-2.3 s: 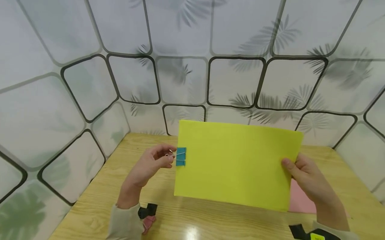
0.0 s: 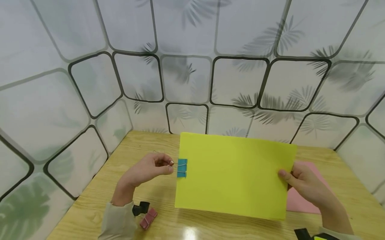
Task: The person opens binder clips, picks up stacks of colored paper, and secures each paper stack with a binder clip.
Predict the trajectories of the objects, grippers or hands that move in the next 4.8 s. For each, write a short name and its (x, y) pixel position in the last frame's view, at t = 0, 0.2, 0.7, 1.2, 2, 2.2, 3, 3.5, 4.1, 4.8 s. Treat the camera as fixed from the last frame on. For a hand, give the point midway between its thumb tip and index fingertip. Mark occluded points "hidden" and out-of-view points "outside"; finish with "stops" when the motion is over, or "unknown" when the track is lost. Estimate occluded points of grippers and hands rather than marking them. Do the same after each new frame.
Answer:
yellow paper stack: (234, 175) (234, 177) (235, 179) (235, 182) (234, 183) (234, 185) (233, 190) (233, 192) (232, 196) (232, 199)
teal binder clip: (182, 168) (182, 169) (183, 173) (185, 175) (186, 178) (186, 178) (187, 180) (187, 183) (187, 187) (188, 189)
left hand: (173, 167) (173, 169) (174, 172) (175, 176) (177, 178) (177, 178) (179, 180) (179, 183) (179, 188) (180, 191)
right hand: (277, 174) (277, 175) (277, 178) (277, 181) (275, 183) (278, 188) (274, 190) (271, 189) (272, 195) (274, 197)

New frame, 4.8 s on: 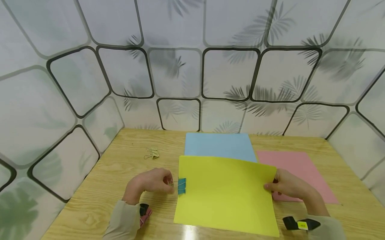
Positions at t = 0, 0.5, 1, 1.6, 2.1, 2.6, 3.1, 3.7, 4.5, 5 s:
yellow paper stack: (226, 193) (225, 196) (225, 197) (225, 199) (225, 200) (224, 201) stops
teal binder clip: (181, 186) (181, 189) (181, 191) stops

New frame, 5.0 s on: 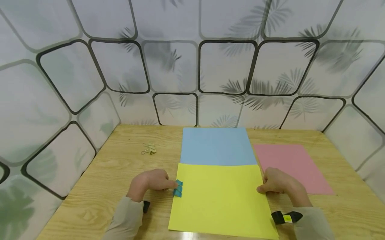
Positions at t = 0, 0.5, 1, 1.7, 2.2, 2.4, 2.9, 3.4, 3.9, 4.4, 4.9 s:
left hand: (170, 186) (172, 185) (173, 186) (173, 188) (173, 188) (173, 188) (173, 185) (169, 178) (168, 177) (168, 176) (170, 171)
right hand: (263, 189) (262, 190) (262, 190) (263, 190) (263, 190) (263, 190) (264, 189) (264, 188) (263, 187) (262, 185) (258, 181)

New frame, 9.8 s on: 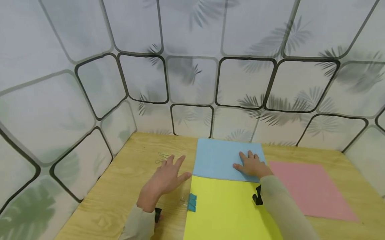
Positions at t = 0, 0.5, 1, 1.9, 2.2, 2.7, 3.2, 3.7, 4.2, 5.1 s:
pink binder clip: (157, 221) (157, 221) (157, 221) (157, 221) (157, 221) (157, 221) (155, 220) (154, 214) (158, 207) (158, 202)
left hand: (187, 165) (183, 166) (179, 169) (167, 193) (161, 202) (161, 209) (154, 215) (158, 208) (156, 202) (155, 193)

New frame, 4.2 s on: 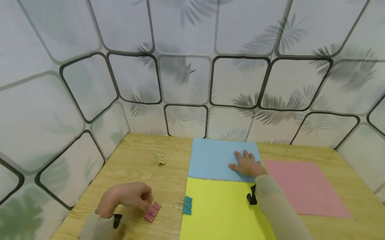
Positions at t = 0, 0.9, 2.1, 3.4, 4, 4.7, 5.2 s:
pink binder clip: (152, 212) (152, 207) (151, 204) (152, 204) (151, 204) (156, 202) (153, 200)
left hand: (150, 207) (149, 197) (149, 199) (150, 194) (151, 193) (151, 193) (149, 191)
right hand: (233, 158) (233, 158) (236, 158) (244, 155) (244, 154) (244, 158) unknown

